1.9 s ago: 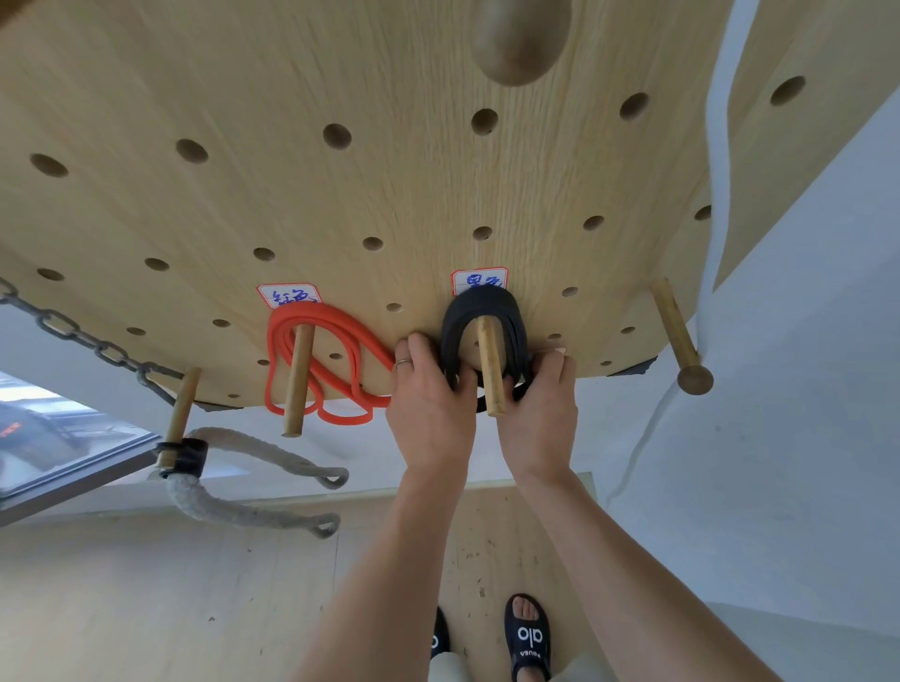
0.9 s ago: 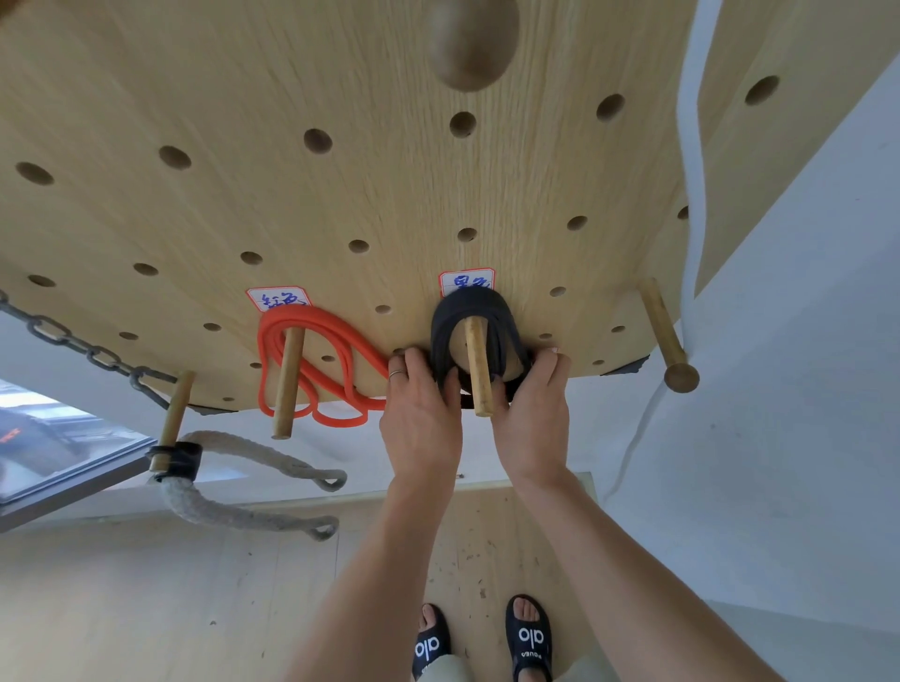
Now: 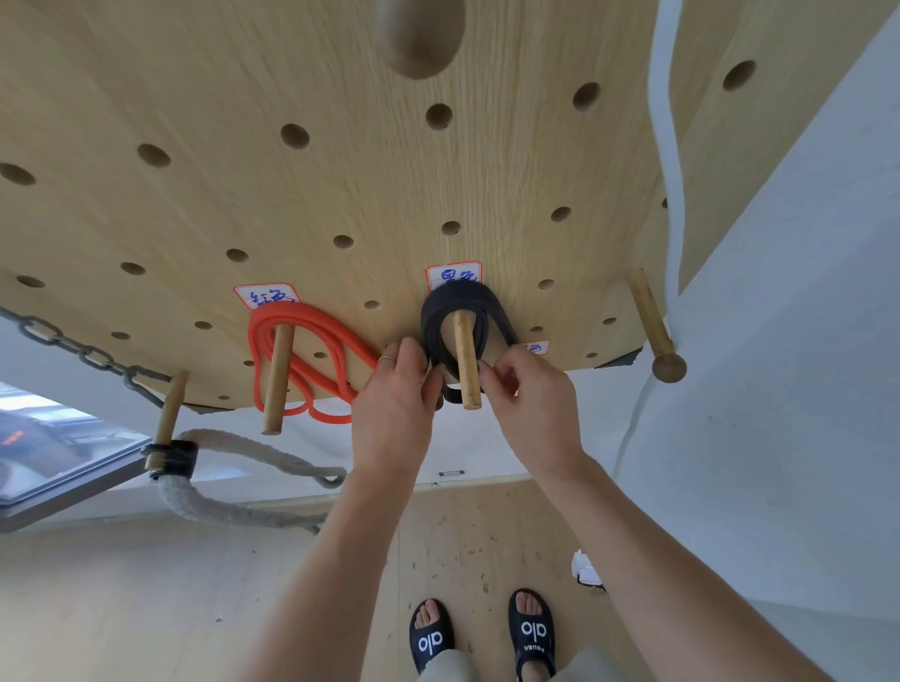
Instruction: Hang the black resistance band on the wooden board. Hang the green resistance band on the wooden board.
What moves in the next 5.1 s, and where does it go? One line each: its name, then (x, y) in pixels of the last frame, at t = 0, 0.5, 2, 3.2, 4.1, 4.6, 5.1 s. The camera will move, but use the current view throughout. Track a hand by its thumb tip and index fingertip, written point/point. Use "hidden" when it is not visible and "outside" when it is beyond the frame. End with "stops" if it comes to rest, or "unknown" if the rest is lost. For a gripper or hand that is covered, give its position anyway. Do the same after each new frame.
black resistance band: (467, 330) (469, 331) (494, 324) stops
left hand: (431, 365)/(416, 374) (439, 366)/(404, 371) outside outside outside outside (176, 655)/(164, 608)
right hand: (484, 365)/(506, 385) (497, 377)/(531, 387) outside outside outside outside (154, 643)/(133, 609)

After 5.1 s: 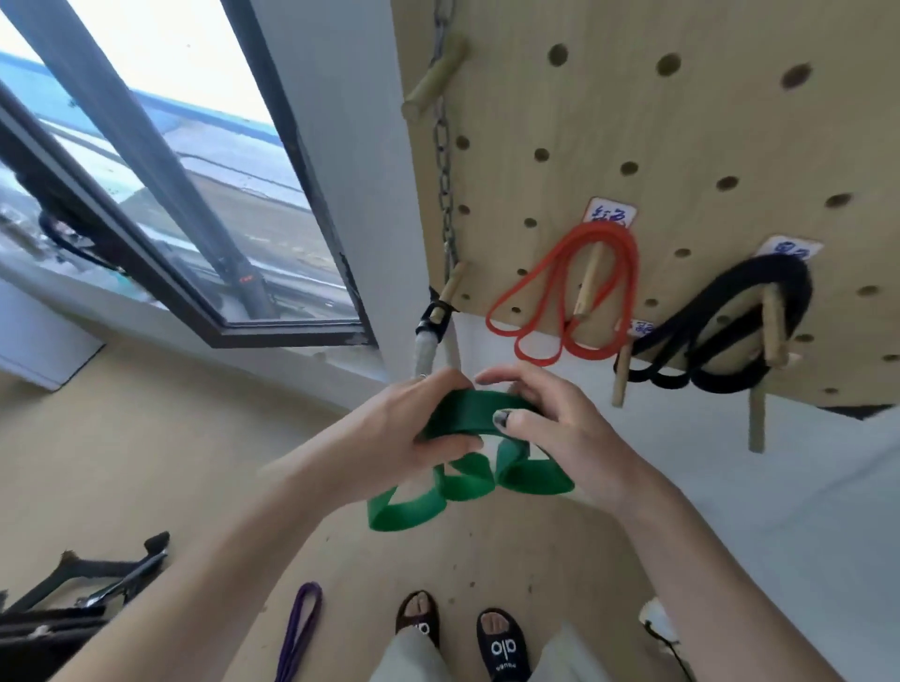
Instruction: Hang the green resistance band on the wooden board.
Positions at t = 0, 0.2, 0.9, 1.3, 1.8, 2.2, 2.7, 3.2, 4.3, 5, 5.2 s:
green resistance band: (471, 429) (518, 427) (632, 391) (618, 386) (614, 388) (616, 384) (618, 371) (617, 371) (617, 367) (617, 371) (624, 375)
left hand: (479, 439)/(475, 405) (524, 451)/(525, 407) (624, 400)/(627, 391) (608, 397)/(612, 379) (602, 394)/(608, 372) (597, 384)/(606, 360) (600, 374)/(605, 352) (601, 376)/(606, 352) (620, 364)/(622, 349) (622, 361)/(628, 349) (612, 360)/(621, 346)
right hand: (495, 416)/(473, 390) (547, 395)/(555, 392) (668, 383)/(667, 387) (649, 374)/(649, 377) (635, 408)/(637, 374) (637, 397)/(644, 373) (637, 386)/(644, 363) (635, 390)/(644, 369) (639, 378)/(642, 364) (646, 379)/(646, 363) (670, 409)/(667, 389)

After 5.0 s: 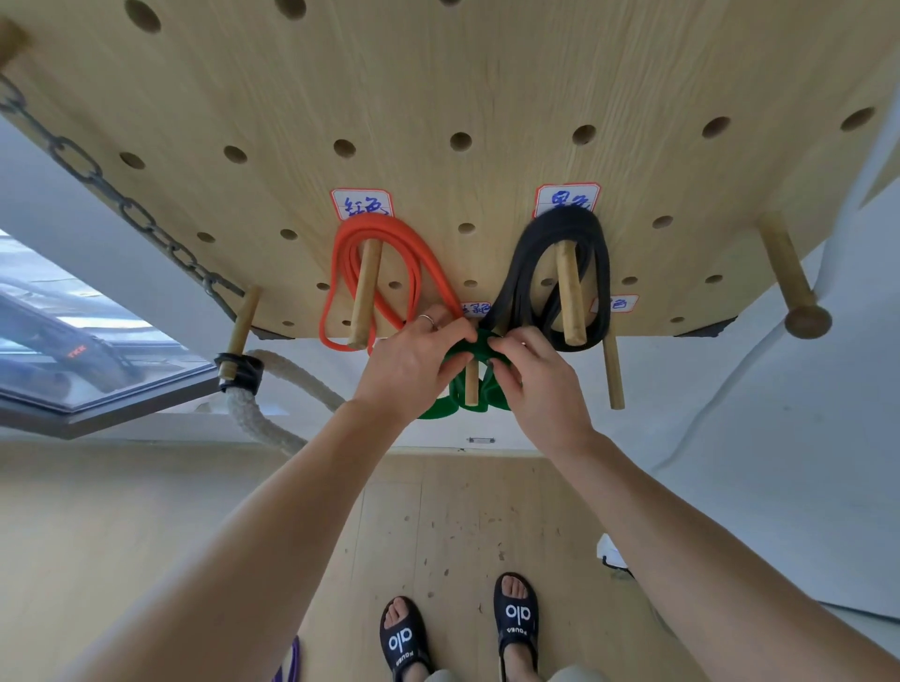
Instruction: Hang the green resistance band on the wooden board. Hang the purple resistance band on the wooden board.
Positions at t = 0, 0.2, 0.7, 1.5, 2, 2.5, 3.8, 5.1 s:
left hand: (465, 354)/(468, 338) (454, 356)/(459, 338) (398, 445)/(407, 432) (438, 373)/(420, 357) (453, 388)/(446, 379) (457, 374)/(456, 369) (458, 351)/(452, 333) outside
right hand: (498, 363)/(495, 345) (532, 386)/(523, 366) (527, 447)/(526, 433) (510, 389)/(532, 365) (500, 396)/(516, 386) (498, 399)/(504, 388) (500, 363)/(509, 354) outside/(226, 681)

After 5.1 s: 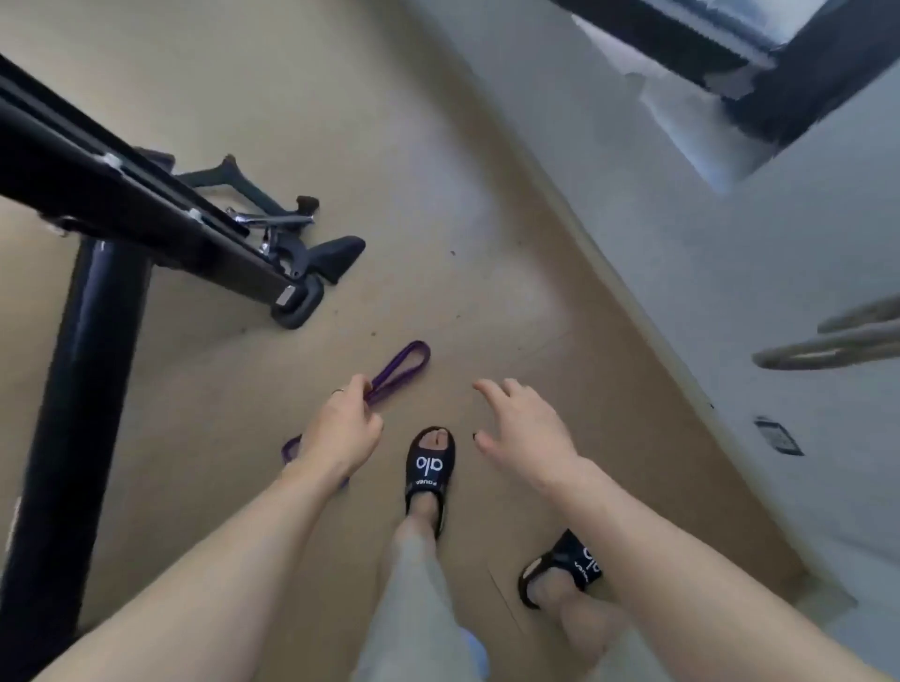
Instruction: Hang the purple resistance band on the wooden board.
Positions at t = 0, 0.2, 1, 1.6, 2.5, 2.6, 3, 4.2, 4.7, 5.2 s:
purple resistance band: (368, 395) (368, 395) (387, 391) (598, 315) hidden hidden hidden hidden hidden hidden
left hand: (375, 414)/(372, 391) (355, 417)/(347, 392) (381, 402)/(376, 391) (569, 353)/(545, 315) unknown
right hand: (476, 426)/(476, 378) (408, 407)/(393, 368) (402, 385)/(398, 377) (635, 348)/(635, 329) unknown

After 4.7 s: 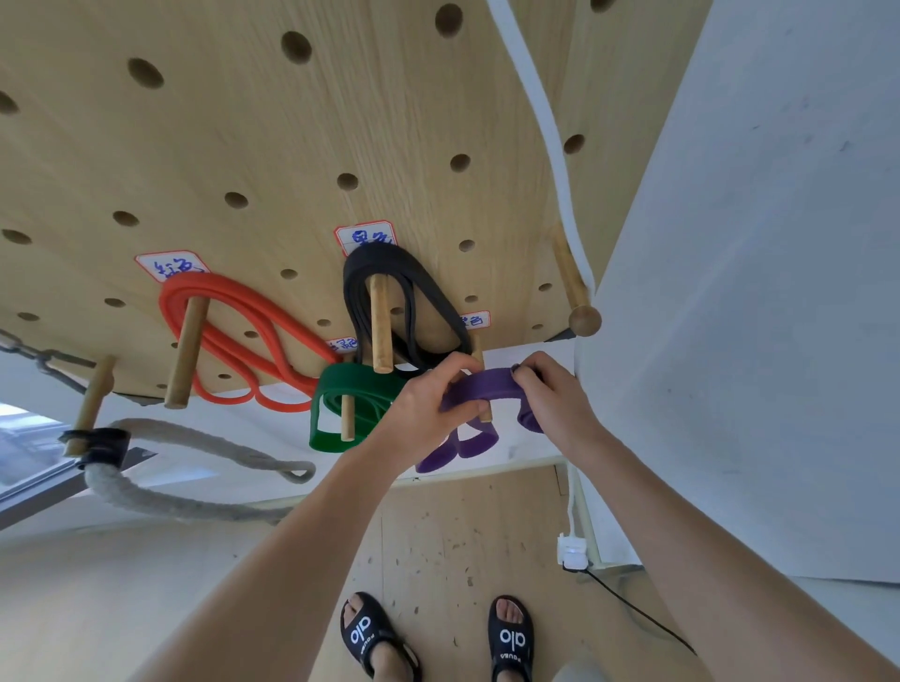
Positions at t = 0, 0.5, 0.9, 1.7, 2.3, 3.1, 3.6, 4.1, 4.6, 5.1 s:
purple resistance band: (485, 391) (474, 388) (461, 399) (467, 396) (475, 386) (466, 395) (468, 396) (484, 389) (483, 376) (486, 377)
left hand: (480, 406)/(483, 376) (467, 403)/(468, 375) (469, 415)/(454, 379) (456, 414)/(445, 404) (487, 418)/(477, 400) (454, 418)/(449, 381) (465, 396)/(462, 362) (469, 402)/(467, 377) (466, 378)/(462, 360) (462, 380)/(456, 358)
right hand: (518, 370)/(515, 384) (505, 368)/(495, 373) (465, 376)/(466, 352) (463, 377)/(476, 366) (466, 374)/(481, 367) (466, 372)/(483, 370) (483, 364)/(483, 365) (501, 401)/(492, 378) (500, 378)/(493, 366) (500, 382)/(491, 363)

